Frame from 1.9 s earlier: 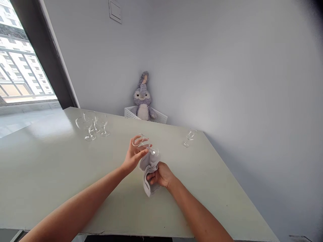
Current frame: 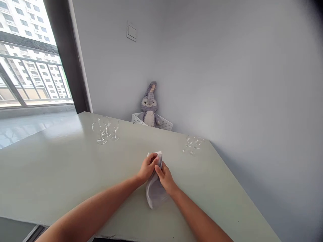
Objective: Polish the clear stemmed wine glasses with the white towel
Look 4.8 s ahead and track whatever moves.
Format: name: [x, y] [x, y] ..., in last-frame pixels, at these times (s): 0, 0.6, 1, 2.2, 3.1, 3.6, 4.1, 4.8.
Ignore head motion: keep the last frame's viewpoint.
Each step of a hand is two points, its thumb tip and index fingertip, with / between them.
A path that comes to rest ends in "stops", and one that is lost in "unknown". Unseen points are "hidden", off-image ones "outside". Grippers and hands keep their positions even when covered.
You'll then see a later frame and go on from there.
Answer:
white towel: [154, 183] [160, 179] [161, 178] [158, 175] [167, 178] [167, 179] [164, 177] [166, 159]
clear stemmed wine glass: [115, 131] [118, 131] [121, 130] [151, 159] [159, 169] [158, 171] [160, 167] [151, 160]
right hand: [158, 164]/[155, 162] [164, 163]/[160, 161] [165, 163]/[163, 164] [157, 175]/[154, 174] [166, 172]/[163, 174] [165, 176]/[163, 175] [164, 175]/[161, 173] [165, 170]/[161, 160]

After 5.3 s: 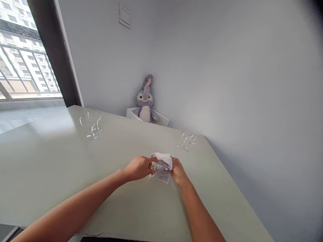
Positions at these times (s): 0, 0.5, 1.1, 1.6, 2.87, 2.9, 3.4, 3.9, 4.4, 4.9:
white towel: [162, 166] [159, 157] [148, 176] [154, 167] [173, 155] [172, 155] [156, 163] [166, 167] [147, 190] [147, 190]
clear stemmed wine glass: [155, 166] [155, 157] [150, 157] [145, 151] [145, 148] [146, 148] [147, 156] [143, 144] [150, 151] [188, 147]
left hand: [153, 170]/[157, 163] [152, 160]/[154, 149] [151, 156]/[154, 152] [147, 149]/[147, 145] [146, 153]/[146, 141] [146, 154]/[146, 142] [148, 164]/[155, 149] [145, 153]/[146, 138] [152, 160]/[151, 143] [143, 150]/[141, 143]
right hand: [165, 157]/[161, 161] [164, 157]/[155, 154] [156, 160]/[150, 165] [159, 158]/[155, 162] [174, 156]/[172, 162] [173, 156]/[170, 160] [155, 166]/[153, 166] [165, 167]/[165, 175] [147, 159]/[146, 155] [183, 152]/[182, 154]

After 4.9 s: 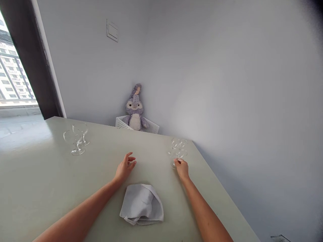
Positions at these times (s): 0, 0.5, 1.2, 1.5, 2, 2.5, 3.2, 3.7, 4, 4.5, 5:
white towel: [142, 204] [142, 204] [132, 203] [147, 199] [156, 180] [157, 183] [150, 190] [164, 183] [152, 193] [157, 190] [147, 188]
clear stemmed wine glass: [75, 143] [75, 143] [74, 143] [79, 142] [145, 164] [141, 166] [128, 158] [138, 160] [137, 169] [138, 170] [140, 176]
left hand: [135, 161]/[134, 154] [131, 159]/[130, 153] [86, 142]/[64, 143] [92, 144]/[77, 142] [147, 171]/[142, 158] [147, 171]/[141, 162] [138, 160]/[131, 155] [141, 166]/[135, 154] [146, 174]/[145, 161] [145, 174]/[146, 164] [147, 178]/[149, 167]
right hand: [175, 159]/[174, 161] [180, 159]/[181, 158] [135, 227]/[131, 206] [145, 185]/[145, 192] [166, 168]/[163, 168] [166, 169]/[164, 168] [156, 180]/[153, 177] [167, 169]/[167, 166] [155, 178]/[152, 174] [165, 171]/[160, 171] [152, 189]/[146, 184]

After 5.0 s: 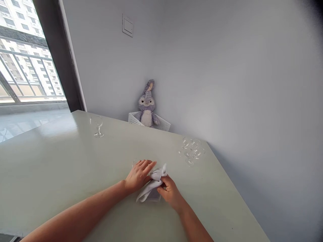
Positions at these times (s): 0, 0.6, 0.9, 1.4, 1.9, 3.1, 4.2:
white towel: [153, 184] [154, 185] [153, 185] [154, 184] [151, 190] [171, 172] [161, 165]
clear stemmed wine glass: [147, 171] [149, 170] [149, 171] [150, 171] [149, 174] [150, 178] [158, 158]
left hand: [154, 175]/[157, 164] [155, 176]/[159, 164] [154, 177]/[159, 165] [152, 173]/[158, 165] [148, 180]/[152, 172] [146, 181]/[146, 186] [153, 165]/[155, 158]
right hand: [158, 187]/[152, 180] [155, 189]/[154, 174] [153, 185]/[151, 176] [154, 180]/[151, 177] [153, 188]/[153, 187] [177, 180]/[165, 176] [160, 164]/[156, 161]

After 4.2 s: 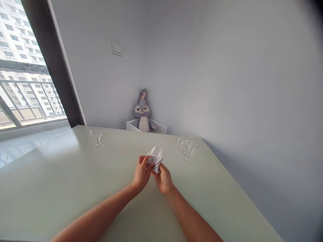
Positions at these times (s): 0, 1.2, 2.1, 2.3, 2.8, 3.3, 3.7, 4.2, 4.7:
white towel: [157, 162] [152, 171] [143, 180] [137, 185] [141, 191] [141, 191] [141, 191] [137, 185] [137, 184]
clear stemmed wine glass: [155, 157] [144, 163] [134, 159] [131, 158] [154, 167] [180, 150] [181, 149] [178, 152] [178, 152]
right hand: [157, 162]/[154, 160] [149, 176]/[148, 173] [141, 177]/[138, 181] [138, 185]/[139, 187] [149, 172]/[147, 172] [176, 157]/[176, 160] [179, 156]/[179, 157] [141, 179]/[148, 186] [144, 186]/[144, 181]

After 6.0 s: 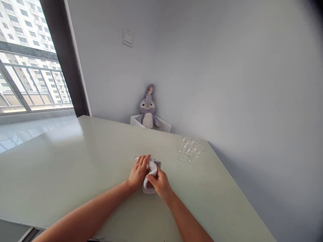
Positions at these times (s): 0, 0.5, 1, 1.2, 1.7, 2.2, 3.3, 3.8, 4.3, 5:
white towel: [151, 177] [160, 175] [169, 167] [163, 170] [161, 172] [158, 175] [157, 173] [156, 172] [160, 173] [163, 170]
clear stemmed wine glass: [146, 162] [151, 161] [151, 162] [151, 162] [153, 165] [151, 164] [150, 165] [151, 166] [154, 171] [157, 166]
left hand: [149, 167]/[152, 156] [152, 167]/[151, 156] [153, 169]/[150, 157] [153, 169]/[150, 157] [152, 173]/[152, 159] [152, 168]/[155, 158] [149, 172]/[151, 166] [149, 169]/[151, 167] [152, 173]/[150, 178] [153, 169]/[153, 168]
right hand: [149, 174]/[148, 170] [160, 165]/[157, 163] [178, 159]/[173, 157] [173, 159]/[167, 163] [157, 175]/[154, 170] [159, 165]/[156, 167] [158, 168]/[155, 173] [155, 174]/[154, 173] [161, 174]/[157, 173] [164, 167]/[160, 168]

